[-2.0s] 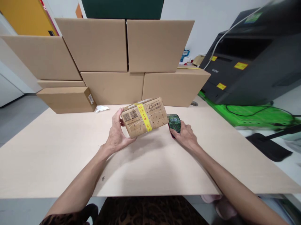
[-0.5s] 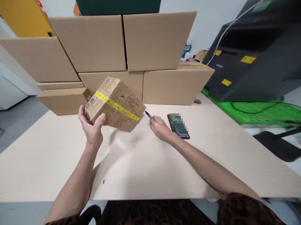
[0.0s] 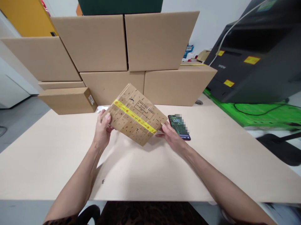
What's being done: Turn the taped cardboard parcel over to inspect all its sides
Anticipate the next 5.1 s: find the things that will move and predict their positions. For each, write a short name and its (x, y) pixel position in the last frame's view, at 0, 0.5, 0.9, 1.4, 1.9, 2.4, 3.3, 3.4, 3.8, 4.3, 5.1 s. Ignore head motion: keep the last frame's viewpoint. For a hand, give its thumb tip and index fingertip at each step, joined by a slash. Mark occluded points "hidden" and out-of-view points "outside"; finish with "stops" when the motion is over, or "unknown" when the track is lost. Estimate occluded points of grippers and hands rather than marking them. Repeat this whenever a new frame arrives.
cardboard parcel with yellow tape: (136, 115) (144, 114) (143, 142) (145, 140) (141, 118) (143, 120) (145, 121) (143, 120) (142, 118) (146, 113) (143, 130)
black marker pen: (155, 117) (160, 117) (165, 117) stops
left hand: (112, 114)/(110, 110) (114, 119)/(119, 113) (119, 115)/(120, 118) (124, 122)/(121, 124) (112, 116)/(118, 110) (114, 116)/(118, 111) (108, 116)/(116, 114) (107, 114)/(116, 115) (124, 121)/(124, 115) (117, 122)/(117, 113) (125, 121)/(120, 116)
right hand: (162, 124)/(155, 116) (177, 120)/(166, 112) (175, 124)/(160, 118) (167, 125)/(159, 122) (180, 127)/(167, 118) (179, 123)/(168, 118) (186, 120)/(172, 117) (183, 119)/(171, 119) (171, 123)/(165, 118) (177, 120)/(169, 122) (167, 124)/(163, 121)

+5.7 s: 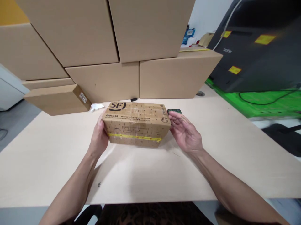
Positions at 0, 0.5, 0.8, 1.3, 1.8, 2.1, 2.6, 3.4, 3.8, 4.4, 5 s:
cardboard parcel with yellow tape: (136, 124) (142, 137) (144, 130) (143, 119) (148, 132) (142, 121) (152, 124) (147, 120) (145, 123) (140, 120) (139, 118)
left hand: (100, 118)/(110, 110) (105, 160)/(112, 140) (126, 147)/(125, 123) (124, 125)/(122, 115) (115, 121)/(122, 120) (118, 124)/(116, 111) (130, 150)/(129, 134) (122, 128)/(120, 114) (123, 125)/(124, 123) unknown

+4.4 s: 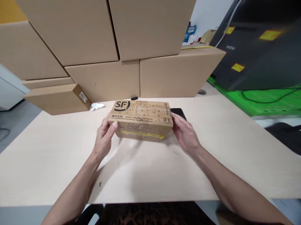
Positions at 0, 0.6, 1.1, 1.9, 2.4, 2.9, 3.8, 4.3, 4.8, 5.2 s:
cardboard parcel with yellow tape: (141, 119) (140, 118) (144, 117) (147, 128) (141, 124) (136, 122) (138, 123) (148, 128) (142, 127) (139, 126)
right hand: (174, 117)/(169, 112) (171, 118)/(165, 114) (196, 137)/(182, 124) (191, 120)/(169, 114) (166, 124)/(165, 113) (177, 123)/(168, 110) (178, 116)/(165, 115) (181, 114)/(169, 109) (166, 120)/(162, 115) (188, 111)/(176, 111)

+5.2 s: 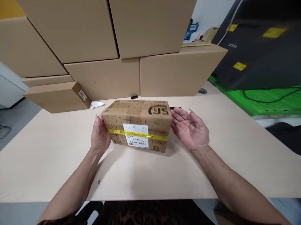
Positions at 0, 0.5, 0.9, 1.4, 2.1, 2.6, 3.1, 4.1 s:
cardboard parcel with yellow tape: (138, 124) (141, 125) (139, 132) (137, 144) (146, 129) (135, 105) (140, 114) (146, 126)
left hand: (97, 114)/(110, 110) (107, 126)/(108, 107) (106, 115)/(111, 111) (109, 115)/(119, 117) (120, 119)/(118, 117) (120, 120)/(119, 113) (128, 133)/(118, 110) (122, 126)/(120, 114)
right hand: (187, 110)/(176, 109) (180, 117)/(174, 111) (173, 119)/(166, 122) (167, 120)/(161, 119) (176, 115)/(169, 110) (165, 124)/(158, 117) unknown

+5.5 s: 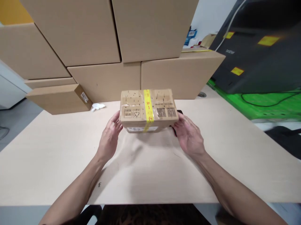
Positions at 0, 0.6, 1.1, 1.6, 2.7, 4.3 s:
cardboard parcel with yellow tape: (148, 111) (148, 118) (141, 118) (144, 131) (144, 120) (147, 123)
left hand: (114, 123)/(121, 111) (112, 130)/(121, 118) (120, 122)/(131, 118) (131, 128)/(141, 131) (123, 123)/(126, 116) (117, 116)/(124, 117)
right hand: (185, 119)/(175, 113) (193, 120)/(178, 113) (177, 122)/(164, 114) (174, 128)/(162, 120) (178, 140)/(167, 120) (191, 108)/(181, 100)

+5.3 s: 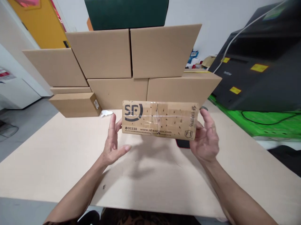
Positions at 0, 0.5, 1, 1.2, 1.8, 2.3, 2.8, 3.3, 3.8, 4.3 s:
cardboard parcel with yellow tape: (159, 119) (151, 125) (149, 125) (150, 127) (152, 127) (149, 122) (151, 131) (148, 130) (154, 124) (151, 127)
left hand: (130, 144)/(112, 113) (131, 140)/(115, 115) (134, 135)/(132, 132) (130, 132)/(124, 123) (122, 138)/(115, 116) (135, 135)/(133, 122) (125, 135)/(115, 117) (135, 144)/(130, 122) (126, 126)/(136, 130) (132, 133)/(132, 126)
right hand: (208, 123)/(200, 110) (189, 124)/(184, 114) unknown

